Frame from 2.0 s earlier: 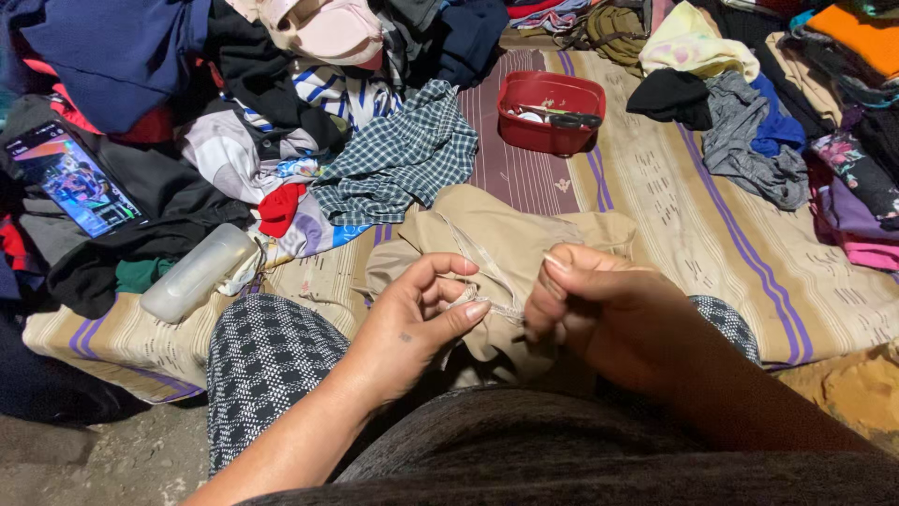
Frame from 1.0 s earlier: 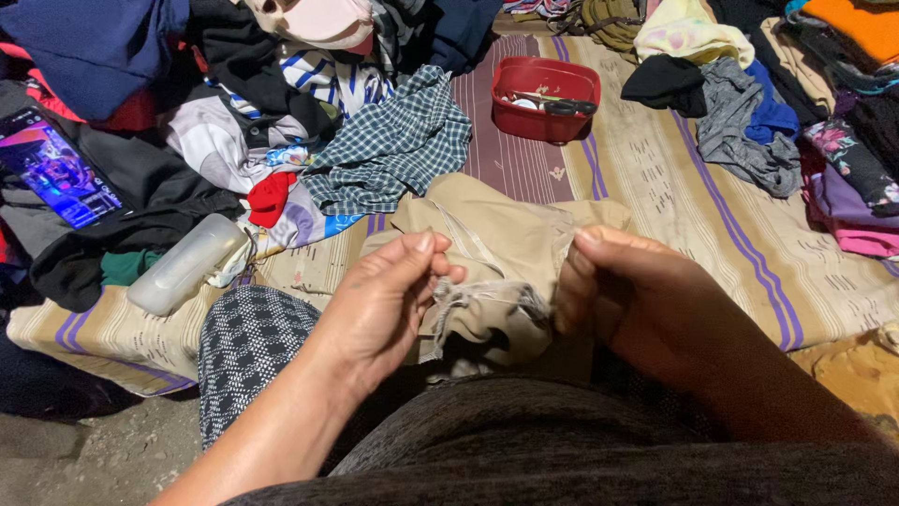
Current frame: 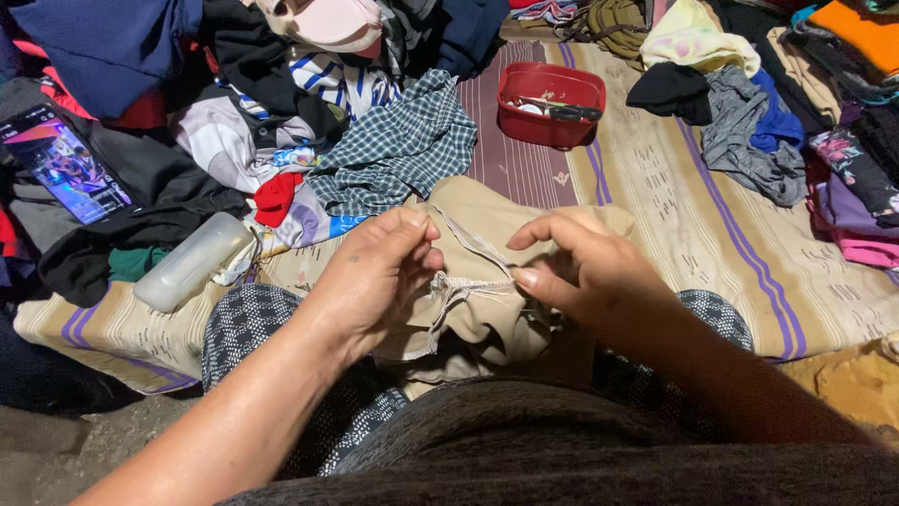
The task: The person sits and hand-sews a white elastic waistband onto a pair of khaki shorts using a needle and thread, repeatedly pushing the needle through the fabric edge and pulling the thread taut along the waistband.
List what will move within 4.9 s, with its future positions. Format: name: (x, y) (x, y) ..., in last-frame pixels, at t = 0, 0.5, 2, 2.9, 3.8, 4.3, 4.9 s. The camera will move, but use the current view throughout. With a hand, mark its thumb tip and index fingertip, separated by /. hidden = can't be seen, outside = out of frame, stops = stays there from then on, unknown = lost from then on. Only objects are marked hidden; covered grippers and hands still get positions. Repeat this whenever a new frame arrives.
khaki shorts: (492, 274) (505, 260) (492, 262) (498, 261) (500, 269) stops
sewing needle with thread: (500, 290) (493, 292) (485, 283) (502, 282) (446, 274) (417, 270) (368, 248)
left hand: (422, 219)/(431, 238) (469, 316)/(456, 272) (473, 274)/(479, 289) (474, 275)/(477, 281) (451, 259)/(465, 271) (388, 224)/(403, 236) (356, 195)/(361, 208)
right hand: (520, 275)/(522, 255) (507, 301)/(517, 294) (500, 289)/(504, 287) (517, 283)/(517, 297) (651, 236)/(633, 277) (519, 289)/(520, 310) (540, 272)/(531, 306)

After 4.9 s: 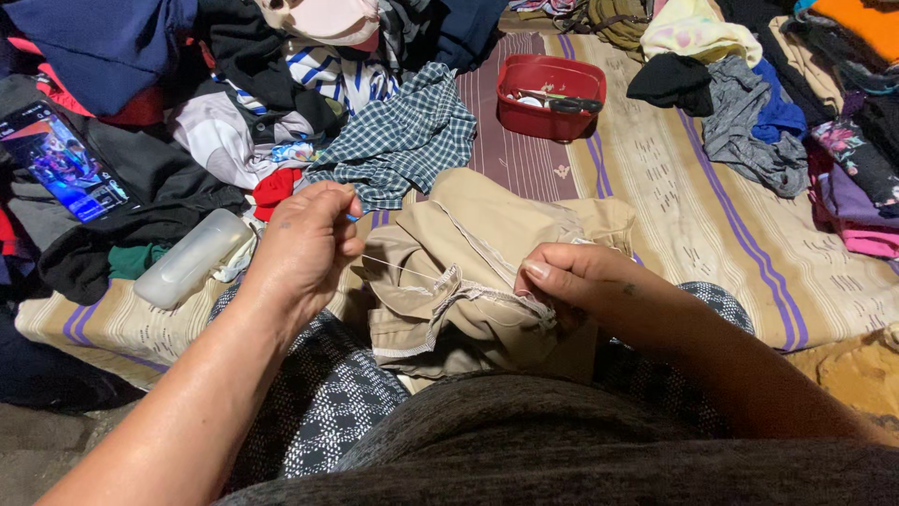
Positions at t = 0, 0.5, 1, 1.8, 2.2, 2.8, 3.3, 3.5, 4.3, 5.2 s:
khaki shorts: (492, 270) (488, 268) (486, 271) (496, 269) (494, 268) (491, 271) (491, 270) (493, 270) (493, 298) (493, 298)
sewing needle with thread: (360, 246) (283, 210) (352, 233) (469, 273) (426, 257) (371, 240) (344, 226) (349, 224) (424, 55) (363, 126)
left hand: (346, 192)/(351, 205) (276, 174)/(286, 189) (324, 205)/(333, 216) (466, 264)/(475, 283) (419, 227)/(417, 251) (361, 211)/(357, 231) (339, 205)/(337, 222) (344, 207)/(339, 225) (405, 21)/(404, 62) (360, 118)/(333, 128)
right hand: (532, 267)/(524, 302) (544, 268)/(535, 295) (528, 285)/(527, 309) (527, 322)/(520, 299) (534, 315)/(530, 288) (534, 314)/(530, 300) (542, 317)/(536, 306) (552, 328)/(553, 322) (446, 199)/(425, 204) (554, 229)/(536, 237)

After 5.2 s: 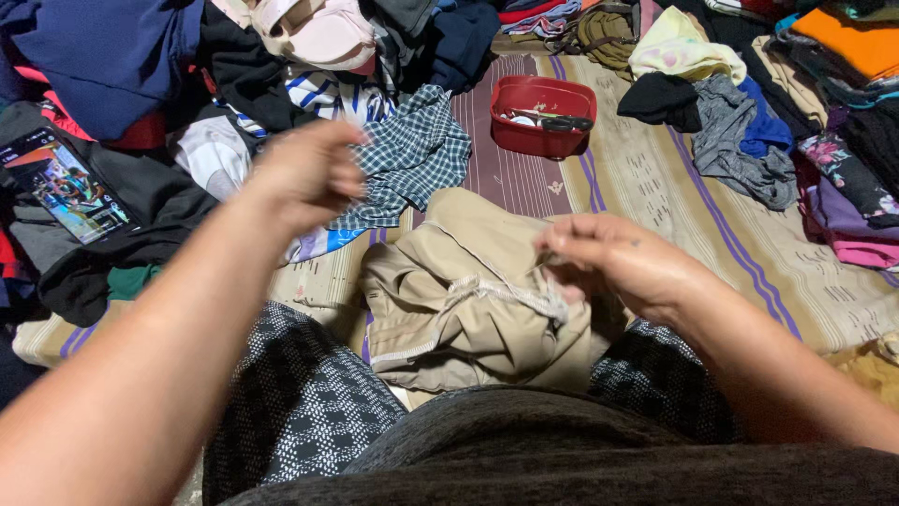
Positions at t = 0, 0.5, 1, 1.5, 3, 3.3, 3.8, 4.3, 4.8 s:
khaki shorts: (485, 292) (485, 292) (485, 292) (506, 290) (501, 261) (499, 259) (488, 250) (473, 254) (474, 254)
sewing needle with thread: (365, 141) (505, 132) (631, 133) (724, 134) hidden hidden hidden (466, 280) (461, 281)
left hand: (363, 133)/(336, 142) (502, 113)/(536, 122) (470, 158)/(464, 192) (434, 298)/(441, 297) (423, 308)/(438, 335) (439, 305)/(444, 314) (438, 306)/(449, 311) (447, 310)/(456, 317) (453, 310)/(460, 318)
right hand: (551, 239)/(534, 247) (520, 152)/(508, 151) (668, 92)/(668, 80) (714, 180)/(703, 171) (562, 323)/(553, 300) (557, 323)/(549, 301) (504, 296)/(494, 272) (473, 280)/(480, 279) (468, 286)/(472, 279)

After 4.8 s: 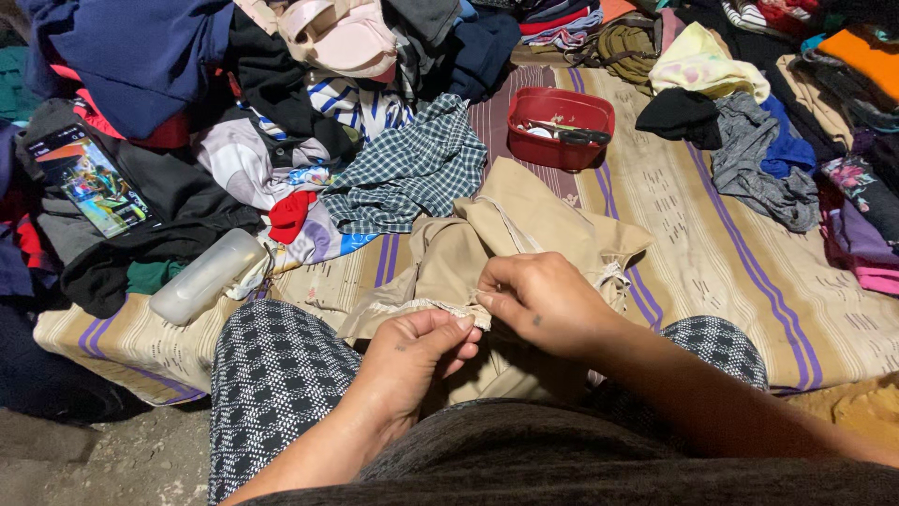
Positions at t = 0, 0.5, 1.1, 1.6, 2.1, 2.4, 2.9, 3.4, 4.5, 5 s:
sewing needle with thread: (475, 294) (478, 284) (477, 280) (479, 279) (477, 275) (481, 265) (502, 266) (515, 282) (496, 305) (506, 302)
left hand: (466, 322)/(473, 330) (466, 316)/(474, 325) (469, 312)/(471, 319) (471, 309)/(473, 317) (470, 306)/(471, 315) (473, 296)/(476, 306) (460, 267)/(480, 288) (473, 304)/(474, 312) (473, 308)/(484, 317) (489, 315)/(485, 327)
right hand: (482, 298)/(486, 291) (483, 286)/(487, 298) (484, 282)/(485, 292) (489, 280)/(489, 289) (486, 277)/(487, 286) (491, 266)/(494, 270) (499, 264)/(505, 265) (521, 277)/(510, 277) (506, 310)/(507, 314) (515, 303)/(510, 300)

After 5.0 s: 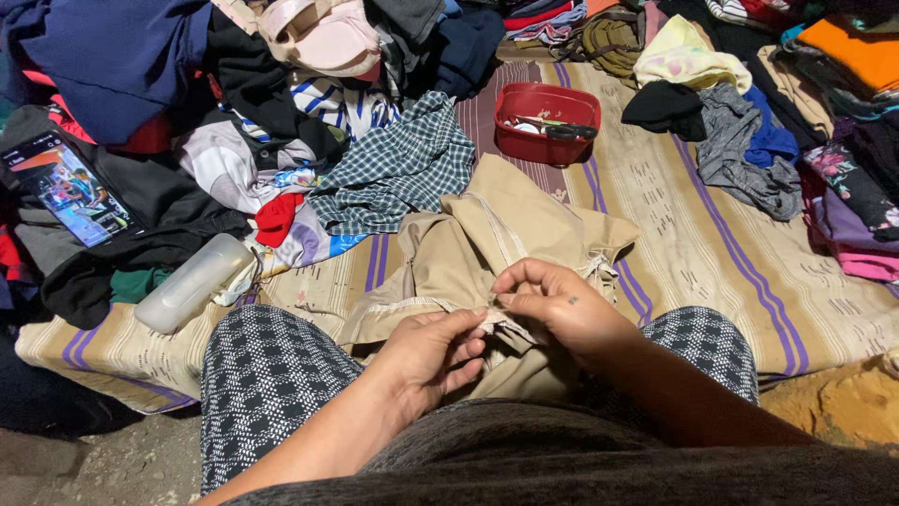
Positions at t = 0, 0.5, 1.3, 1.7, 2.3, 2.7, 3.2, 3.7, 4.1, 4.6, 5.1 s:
khaki shorts: (489, 267) (495, 274) (487, 292) (480, 330) (473, 330) (473, 291) (483, 269) stops
sewing needle with thread: (494, 299) hidden hidden hidden hidden (521, 288) (490, 299) (489, 305) stops
left hand: (477, 313)/(474, 325) (461, 300)/(458, 321) (466, 318)/(453, 343) (456, 351)/(450, 370) (446, 326)/(448, 343) (451, 305)/(455, 323) (461, 308)/(464, 325) (464, 310)/(465, 323) (466, 311)/(469, 325) stops
right hand: (503, 300)/(498, 297) (527, 326)/(532, 304) (528, 343)/(533, 322) (518, 374)/(527, 358) (508, 378)/(513, 362) (525, 284)/(521, 287) (503, 301)/(500, 306) (502, 304)/(505, 306) (502, 304)/(507, 304) (499, 308)/(499, 314) (496, 306)/(495, 313)

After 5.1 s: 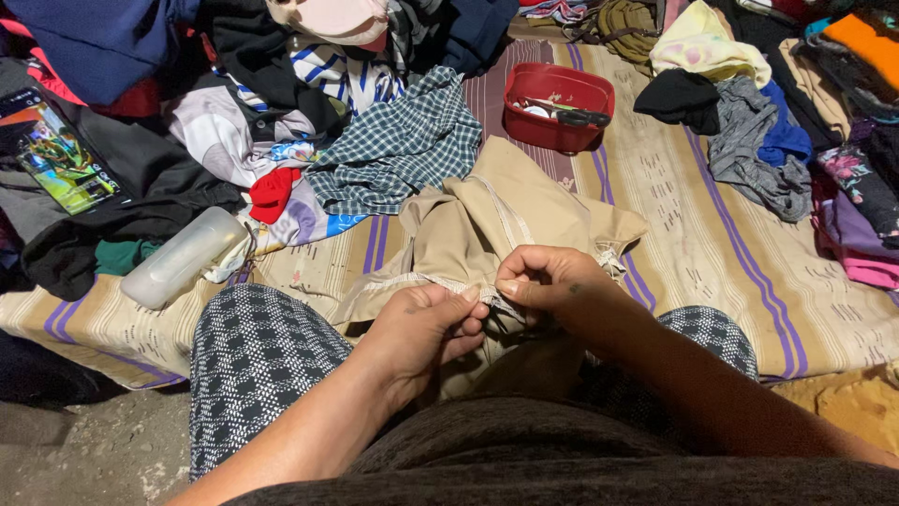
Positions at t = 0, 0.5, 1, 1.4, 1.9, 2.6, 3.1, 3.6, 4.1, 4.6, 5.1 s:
left hand: (473, 295)/(478, 309) (483, 298)/(486, 313) (480, 293)/(481, 306) (484, 294)/(484, 310) (477, 290)/(474, 305) (473, 291)/(477, 299) (465, 284)/(472, 296) (468, 280)/(472, 296) (484, 290)/(476, 303) (470, 284)/(474, 294) (469, 280)/(476, 290)
right hand: (503, 289)/(502, 296) (502, 287)/(501, 295) (510, 287)/(509, 294) (505, 285)/(502, 294) (504, 286)/(516, 294) (502, 283)/(505, 290) (500, 281)/(503, 291) (500, 283)/(502, 290) (504, 274)/(510, 273) (499, 281)/(503, 289) (503, 275)/(503, 286)

